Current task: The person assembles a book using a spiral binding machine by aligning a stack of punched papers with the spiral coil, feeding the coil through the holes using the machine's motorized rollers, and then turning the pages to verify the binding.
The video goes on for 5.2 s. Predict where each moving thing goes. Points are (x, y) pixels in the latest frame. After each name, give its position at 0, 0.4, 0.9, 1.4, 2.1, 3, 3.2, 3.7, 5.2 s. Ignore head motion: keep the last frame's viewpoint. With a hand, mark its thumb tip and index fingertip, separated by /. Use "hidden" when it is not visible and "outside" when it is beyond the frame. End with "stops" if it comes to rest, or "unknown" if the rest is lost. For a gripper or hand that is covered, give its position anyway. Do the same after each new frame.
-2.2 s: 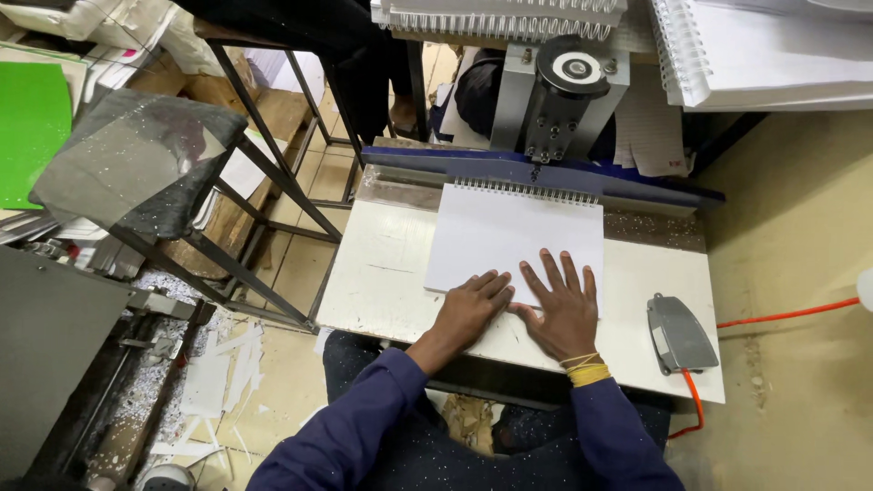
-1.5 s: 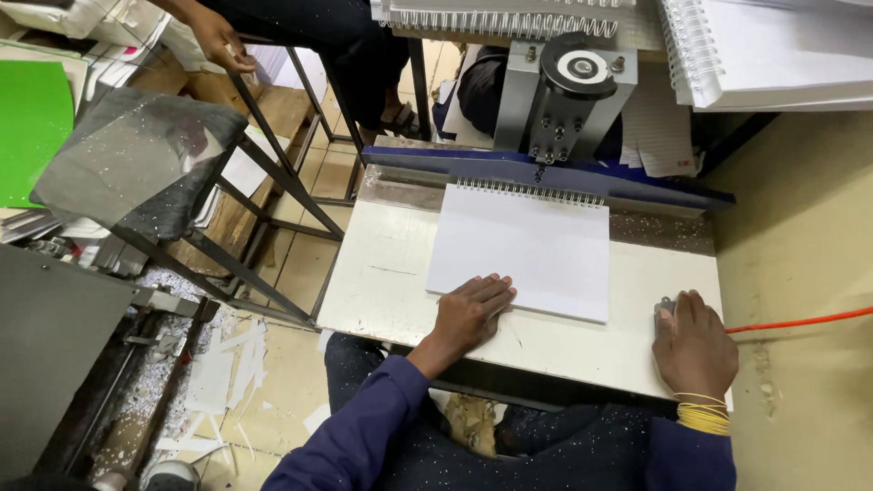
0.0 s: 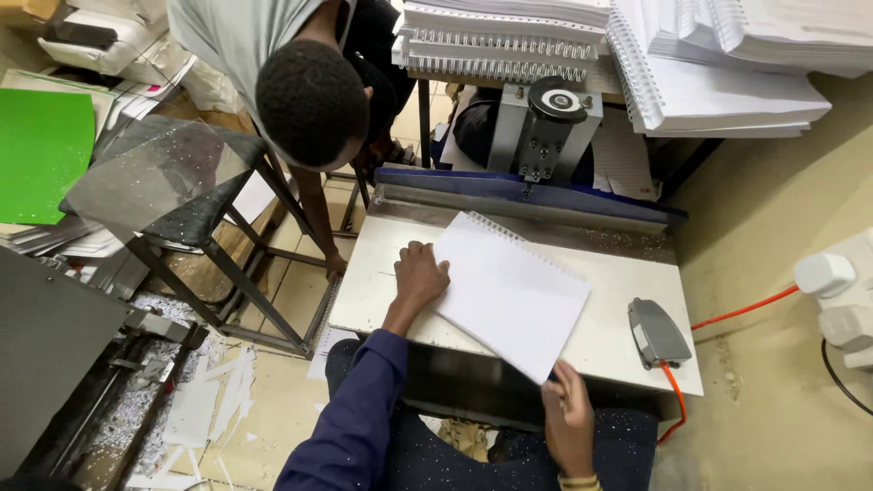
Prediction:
white spiral-bound notebook: (507, 295) (513, 372) (549, 294) (532, 285) stops
left hand: (449, 268)/(433, 258) (462, 314)/(447, 290) (457, 267)/(456, 256) (457, 263)/(456, 252) (458, 264)/(458, 248) stops
right hand: (555, 387)/(568, 367) (568, 406)/(580, 391) (620, 325)/(627, 321) (642, 299)/(632, 279) (644, 294)/(639, 278) (621, 292)/(625, 272) (608, 294)/(614, 276) (611, 287)/(618, 275) (595, 293)/(594, 276)

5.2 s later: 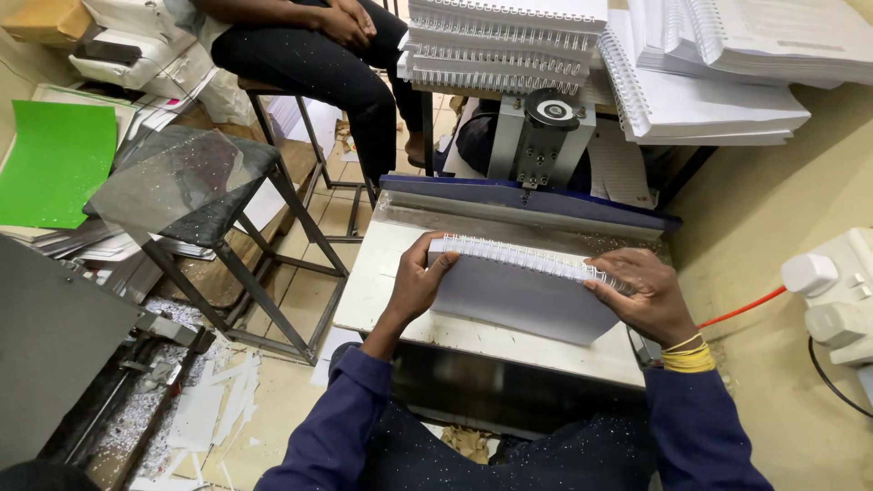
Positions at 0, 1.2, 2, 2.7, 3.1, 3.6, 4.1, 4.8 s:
white spiral-bound notebook: (525, 286) (531, 284) (512, 327) (517, 316) (520, 319) (518, 321) (517, 322) (520, 315)
left hand: (456, 261)/(455, 247) (461, 271)/(452, 242) (491, 387)/(493, 405) (557, 430)/(557, 382) (545, 407)/(538, 397) (550, 424)/(552, 373) (543, 412)/(550, 390) (540, 377)/(532, 389)
right hand: (590, 292)/(589, 275) (603, 291)/(619, 263) (587, 294)/(581, 292) (565, 413)/(552, 405) (565, 413)/(549, 403) (571, 401)/(555, 396) (584, 393)/(555, 379) (563, 394)/(548, 386)

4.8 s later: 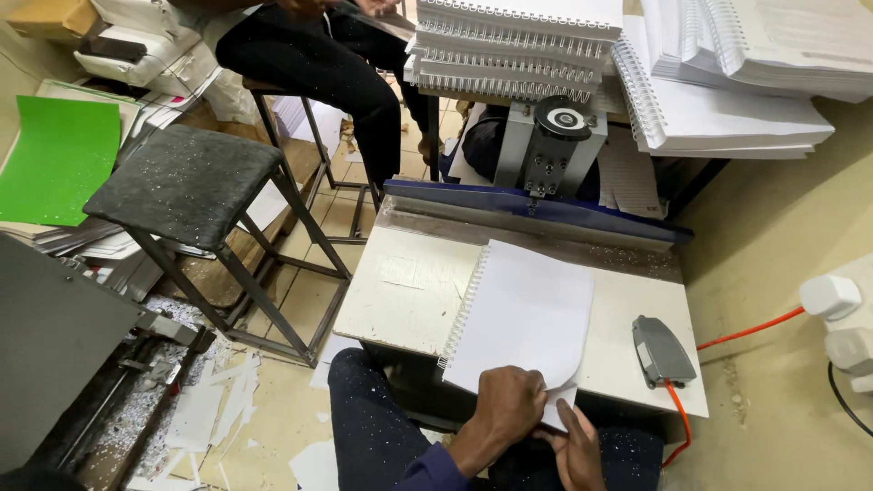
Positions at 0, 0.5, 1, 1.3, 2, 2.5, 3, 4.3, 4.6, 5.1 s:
white spiral-bound notebook: (521, 327) (529, 331) (520, 336) (510, 331) (498, 320) (497, 336) (523, 355) (513, 362) stops
left hand: (540, 393)/(532, 405) (496, 342)/(480, 378) (459, 345)/(452, 326) (404, 331)/(387, 309) (531, 397)/(519, 351) (512, 390)/(490, 337) (498, 365)/(474, 328) (480, 397)/(483, 392) stops
right hand: (563, 411)/(548, 401) (571, 416)/(552, 404) (601, 410)/(555, 399) (565, 410)/(551, 403) (572, 408)/(550, 395) (547, 436)/(522, 425) (586, 426)/(583, 414) (538, 468)/(492, 452) (540, 437)/(514, 420) (537, 433)/(518, 414)

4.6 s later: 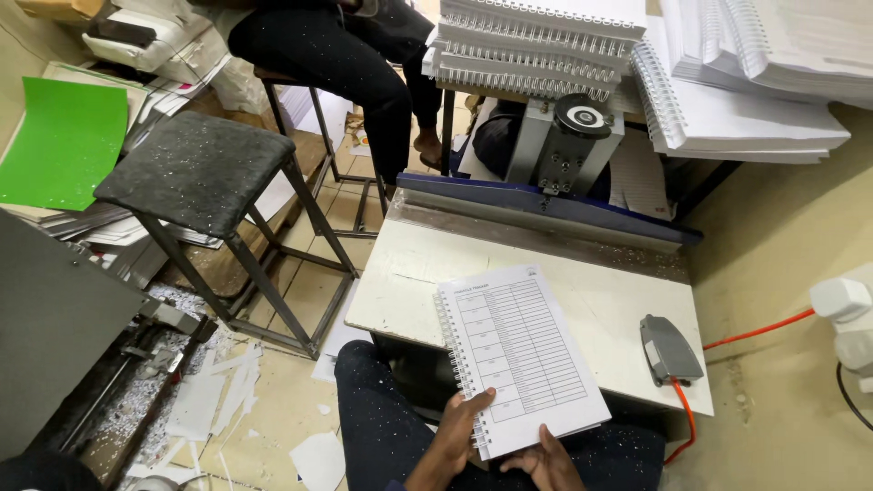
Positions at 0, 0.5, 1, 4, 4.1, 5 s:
white spiral-bound notebook: (521, 359) (521, 360) (521, 361) outside outside (835, 13)
left hand: (493, 399)/(491, 396) (492, 395)/(490, 391) (487, 393)/(492, 394) (463, 439)/(465, 437) (461, 435)/(462, 432) (362, 406)/(395, 397)
right hand: (545, 432)/(518, 415) (541, 428)/(522, 409) (535, 435)/(524, 416) (864, 99)/outside outside (648, 208)/(658, 248)

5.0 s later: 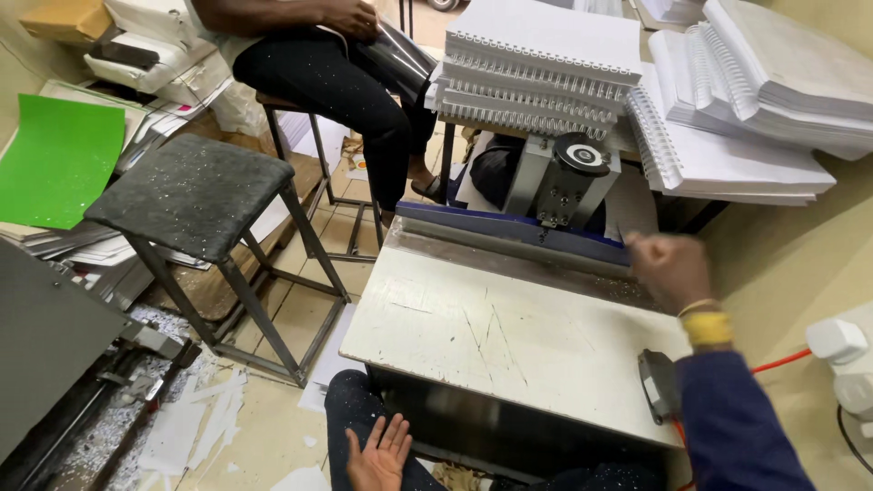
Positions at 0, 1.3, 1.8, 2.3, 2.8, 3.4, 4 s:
white spiral-bound notebook: (546, 38) (554, 36) (578, 103) (497, 388) (545, 320) (530, 327) (527, 335)
left hand: (349, 436)/(383, 426) (514, 96)/(514, 79) (545, 93)/(532, 94) (502, 367)/(506, 366) (502, 295)/(524, 299) (486, 309)/(470, 295) (468, 311)/(463, 308)
right hand: (637, 239)/(647, 278) (575, 343)/(585, 372) (570, 340)/(583, 370) (649, 396)/(612, 370) (621, 356)/(611, 338) (608, 336)/(603, 331) (587, 354)/(600, 354)

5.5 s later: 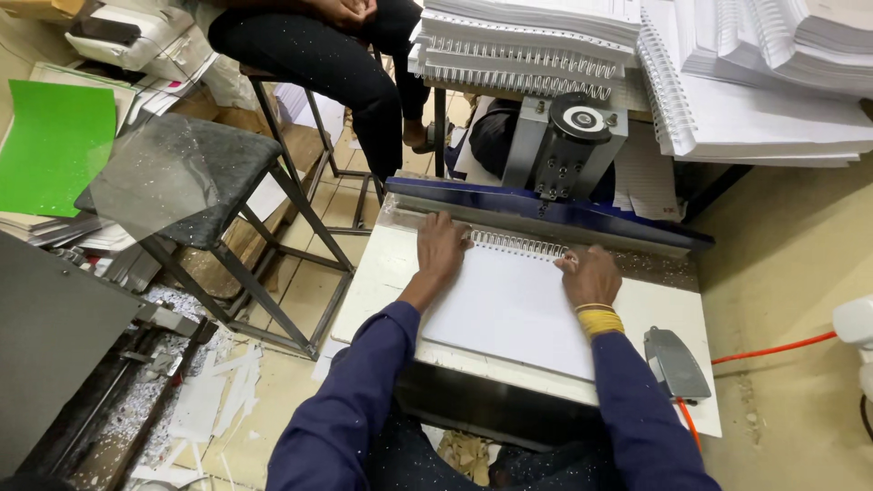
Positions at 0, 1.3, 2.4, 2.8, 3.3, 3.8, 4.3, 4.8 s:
white spiral-bound notebook: (511, 303) (510, 280) (513, 273) (514, 273) (508, 275) (506, 278) (399, 258) (335, 242)
left hand: (476, 248)/(473, 239) (494, 261)/(488, 254) (476, 332)/(483, 323) (451, 312)/(457, 303) (450, 312)/(427, 286) (432, 264)/(408, 257) (340, 223)/(347, 236) (288, 238)/(283, 227)
right hand: (554, 265)/(563, 264) (531, 260)/(549, 249) (532, 342)/(525, 320) (530, 335)/(524, 312) (533, 347)/(563, 319) (575, 308)/(600, 298) (456, 286)/(478, 258) (404, 275)/(415, 243)

